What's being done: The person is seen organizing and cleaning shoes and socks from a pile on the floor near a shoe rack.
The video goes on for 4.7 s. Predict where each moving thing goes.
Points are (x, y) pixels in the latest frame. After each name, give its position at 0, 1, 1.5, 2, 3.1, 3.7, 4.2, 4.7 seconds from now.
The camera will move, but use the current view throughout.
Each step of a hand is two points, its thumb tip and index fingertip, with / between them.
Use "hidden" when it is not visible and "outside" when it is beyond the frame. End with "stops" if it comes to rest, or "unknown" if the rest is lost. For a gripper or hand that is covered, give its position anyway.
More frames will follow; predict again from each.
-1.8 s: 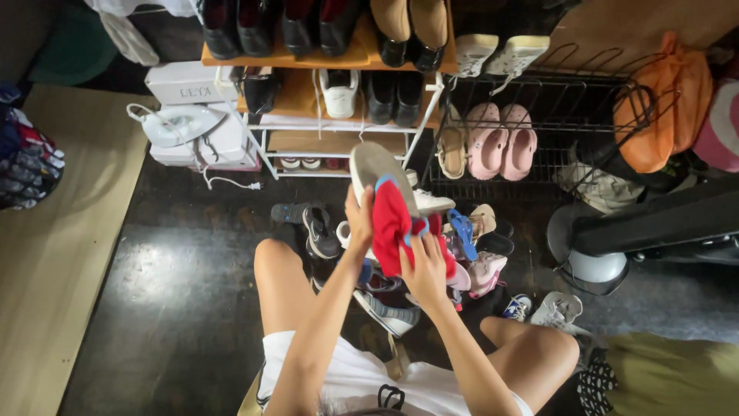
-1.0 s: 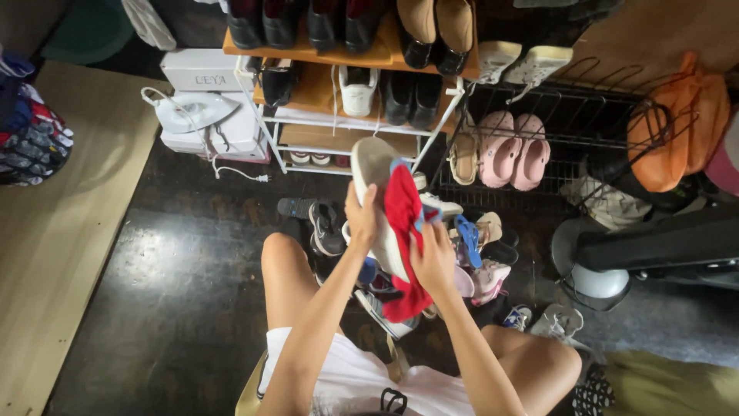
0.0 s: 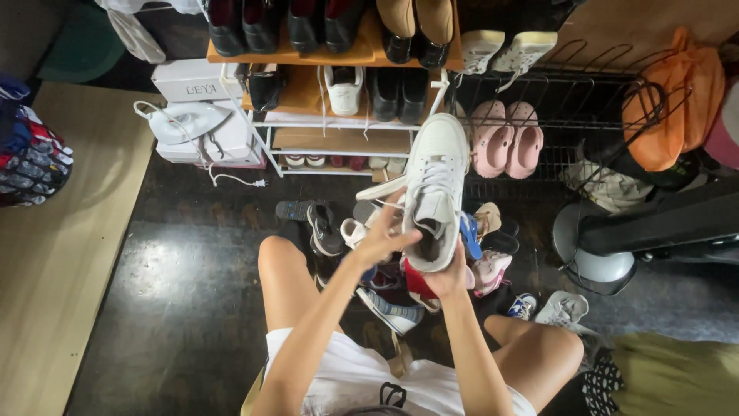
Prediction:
white lace-up sneaker: (435, 191) (409, 209) (393, 209) (394, 210) (405, 211) (416, 214) (430, 216) (420, 217)
left hand: (416, 230)/(402, 187) (412, 248)/(379, 195) (399, 243)/(367, 197) (399, 246)/(369, 198) (402, 251)/(377, 198) (391, 218)/(392, 235) (303, 168)/(312, 153) (280, 160)/(291, 148)
right hand: (458, 233)/(434, 220) (454, 217)/(456, 220) (498, 196)/(506, 196) (423, 223)/(428, 208) (465, 227)/(485, 214) (423, 258)/(431, 230) (439, 261)/(446, 233) (426, 257)/(436, 230)

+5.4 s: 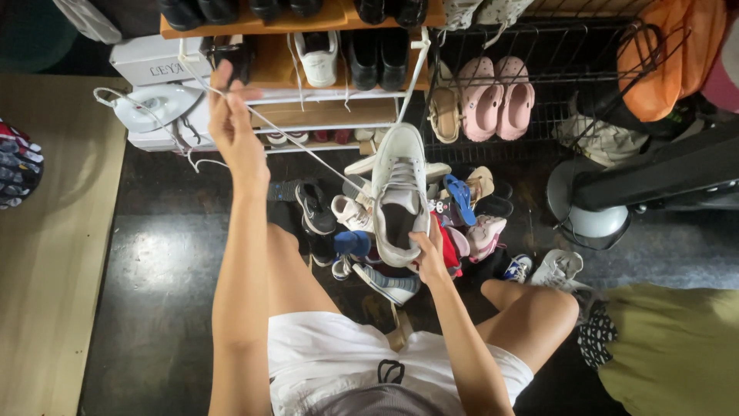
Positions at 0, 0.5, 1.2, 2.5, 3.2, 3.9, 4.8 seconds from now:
white lace-up sneaker: (401, 194) (419, 177) (428, 178) (416, 190) (433, 189) (400, 186) (284, 100)
left hand: (236, 93)/(260, 92) (351, 178)/(325, 164) (391, 191)/(381, 186) (383, 199)/(385, 191) (376, 198)/(383, 190) (390, 230)/(372, 204) (312, 155)/(300, 144)
right hand: (413, 234)/(419, 209) (410, 215)/(431, 201) (408, 218)/(435, 205) (408, 212)/(433, 182) (428, 238)/(447, 204) (412, 236)/(426, 202) (354, 146)/(366, 124)

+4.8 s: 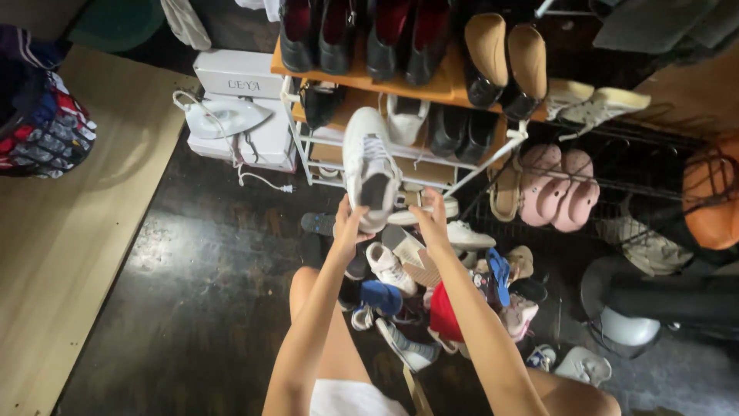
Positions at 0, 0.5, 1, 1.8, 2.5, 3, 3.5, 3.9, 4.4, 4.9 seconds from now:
white lace-up sneaker: (371, 168) (358, 128) (349, 110) (358, 112) (358, 112) (358, 112) hidden hidden hidden hidden
left hand: (366, 211)/(354, 193) (348, 162)/(343, 151) (344, 123)/(323, 119) (348, 158)/(351, 155) (427, 302)/(426, 276) (419, 248)/(425, 241) (453, 254)/(469, 240) (453, 249)/(460, 223) (451, 262)/(456, 242) (477, 285)/(506, 272)
right hand: (411, 210)/(426, 190) (390, 148)/(398, 117) (396, 139)/(402, 122) (383, 173)/(401, 147) (415, 283)/(390, 276) (476, 269)/(461, 237) (469, 274)/(474, 231) (469, 273)/(474, 231) (482, 283)/(485, 247) (503, 301)/(507, 274)

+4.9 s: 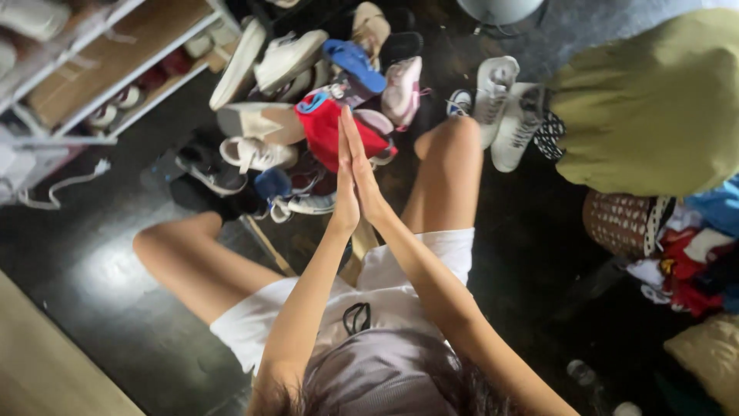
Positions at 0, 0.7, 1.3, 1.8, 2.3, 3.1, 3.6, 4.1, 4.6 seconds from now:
white sneaker with lavender laces: (493, 95) (493, 95) (493, 95) (493, 95) (493, 95) (496, 106) (446, 67) (438, 55) (447, 71)
white sneaker with lavender laces: (517, 125) (517, 125) (517, 125) (517, 125) (517, 125) (523, 132) (485, 54) (473, 58) (473, 58)
pink and white sneaker: (401, 91) (401, 91) (401, 91) (401, 91) (401, 91) (416, 63) (408, 82) (402, 92) (410, 107)
left hand: (337, 146)/(345, 110) (388, 127)/(389, 88) (428, 43)/(442, 15) (252, 38)/(237, 13) (360, 55)/(351, 47) (414, 94)/(412, 72) (416, 75)/(415, 52) (410, 82)/(411, 65) (420, 79)/(421, 67)
right hand: (354, 161)/(347, 113) (411, 132)/(405, 75) (459, 56)/(443, 39) (590, 27)/(573, 17) (552, 72)/(545, 64) (507, 96)/(505, 97) (448, 56)/(452, 55) (441, 44)/(435, 37) (417, 49)/(417, 48)

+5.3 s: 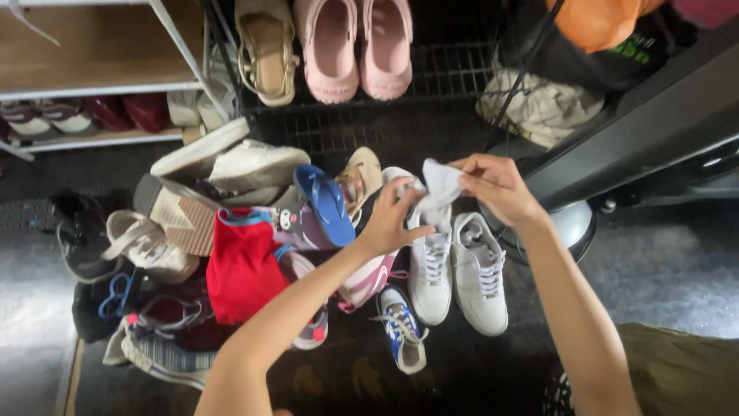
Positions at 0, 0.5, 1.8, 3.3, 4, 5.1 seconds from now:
grey and white socks: (436, 190) (435, 175) (447, 189) (388, 200) (381, 201) (388, 221)
left hand: (428, 232)/(420, 194) (376, 217)/(373, 197) (351, 192)/(359, 180) (350, 176)/(350, 173) (350, 167)/(348, 162) (341, 167)/(339, 164)
right hand: (463, 178)/(459, 180) (514, 122)/(516, 124) (479, 167)/(474, 161) (419, 215)/(417, 188) (403, 207)/(405, 163) (393, 234)/(392, 195)

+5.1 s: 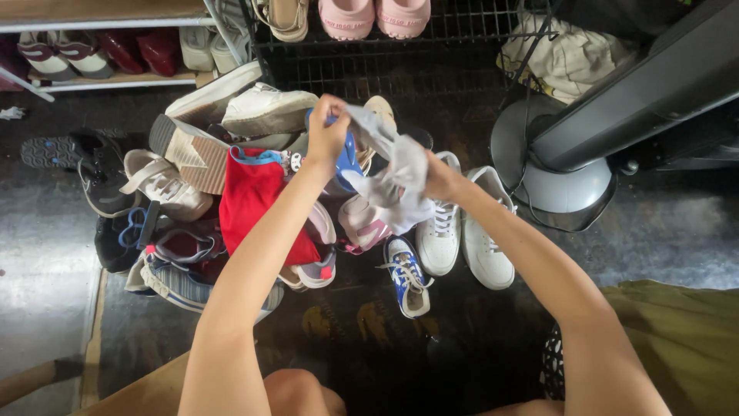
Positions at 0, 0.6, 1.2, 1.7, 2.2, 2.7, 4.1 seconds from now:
grey and white socks: (395, 171) (411, 140) (421, 150) (437, 149) (444, 142) (427, 147) (382, 164)
left hand: (349, 114)/(347, 110) (396, 158)/(386, 143) (392, 165)/(375, 140) (399, 169)/(396, 145) (387, 185)/(380, 171) (407, 194)/(393, 156) (377, 133)/(392, 141)
right hand: (400, 184)/(400, 145) (420, 132)/(412, 120) (456, 101)/(433, 107) (457, 122)/(452, 106) (504, 76)/(505, 70) (438, 116)/(442, 102) (421, 183)/(417, 175)

